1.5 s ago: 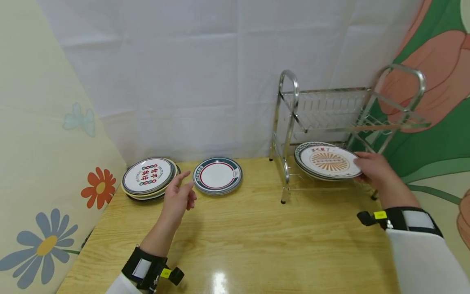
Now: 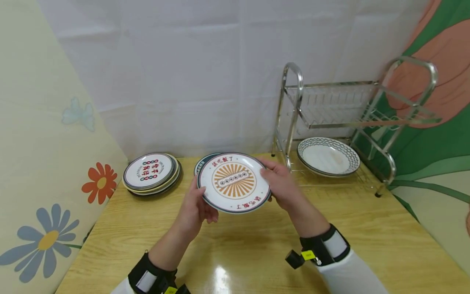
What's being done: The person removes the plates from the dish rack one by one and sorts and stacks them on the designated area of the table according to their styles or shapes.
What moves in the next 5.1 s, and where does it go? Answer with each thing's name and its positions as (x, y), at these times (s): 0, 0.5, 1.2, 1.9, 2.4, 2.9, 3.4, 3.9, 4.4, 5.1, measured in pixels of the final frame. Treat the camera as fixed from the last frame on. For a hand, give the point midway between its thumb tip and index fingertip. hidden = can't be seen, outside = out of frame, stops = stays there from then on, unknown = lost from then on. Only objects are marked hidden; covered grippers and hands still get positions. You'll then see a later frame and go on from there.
white plate with orange sunburst: (234, 182) (232, 184) (224, 158) (218, 162) (219, 168) stops
left hand: (217, 180) (220, 184) (209, 160) (207, 165) (209, 170) (206, 172) (205, 174) (205, 171) (208, 164) (203, 173)
right hand: (266, 164) (266, 167) (274, 161) (274, 161) (273, 162) (272, 163) (271, 165) (270, 166) (270, 167) (286, 165)

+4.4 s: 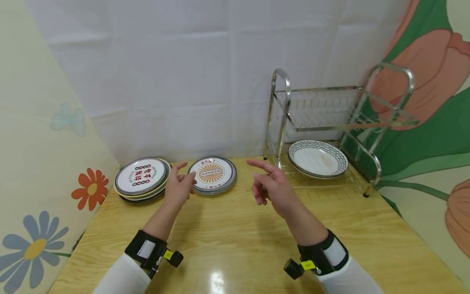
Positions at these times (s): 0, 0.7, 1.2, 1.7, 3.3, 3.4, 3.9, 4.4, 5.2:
white plate with wavy-line rim: (318, 158) (318, 158) (318, 158) (318, 158) (318, 159) (318, 158) (319, 158) (323, 158) (281, 184)
left hand: (200, 167) (195, 176) (191, 176) (189, 175) (189, 174) (189, 174) (187, 173) (188, 174) (193, 177)
right hand: (260, 169) (276, 167) (317, 151) (351, 158) (359, 168) (359, 167) (357, 165) (362, 162) (314, 171)

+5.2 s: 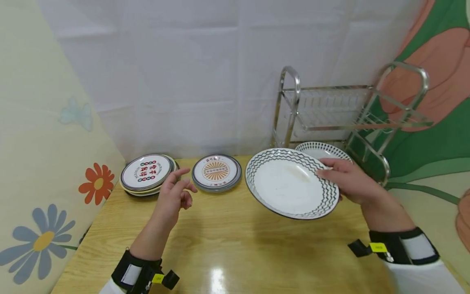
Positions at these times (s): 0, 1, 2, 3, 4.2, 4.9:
white plate with wavy-line rim: (292, 184) (225, 178) (226, 163) (216, 165) stops
left hand: (199, 175) (203, 173) (205, 162) (201, 165) (200, 171) (205, 168)
right hand: (322, 171) (260, 167) (268, 155) (270, 156) (269, 158) (266, 170)

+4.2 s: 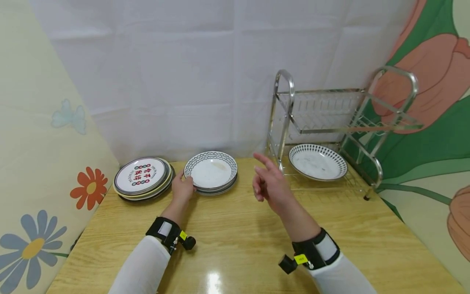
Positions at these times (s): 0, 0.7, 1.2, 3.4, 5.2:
left hand: (195, 174) (200, 171) (208, 172) stops
right hand: (264, 160) (262, 172) (299, 160) (350, 171) unknown

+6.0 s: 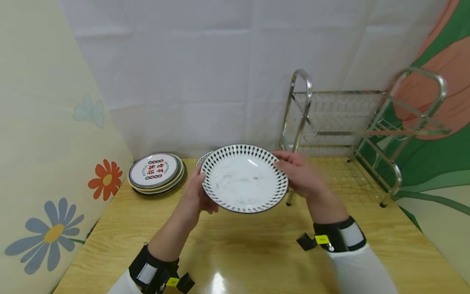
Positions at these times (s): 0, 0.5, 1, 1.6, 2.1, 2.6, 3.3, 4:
white plate with black diamond rim: (244, 179) (237, 178) (239, 178) (238, 166) (226, 147) (220, 159) (220, 165) (221, 166)
left hand: (218, 167) (217, 171) (217, 168) (216, 159) (209, 148) (204, 158) (206, 163) (203, 166)

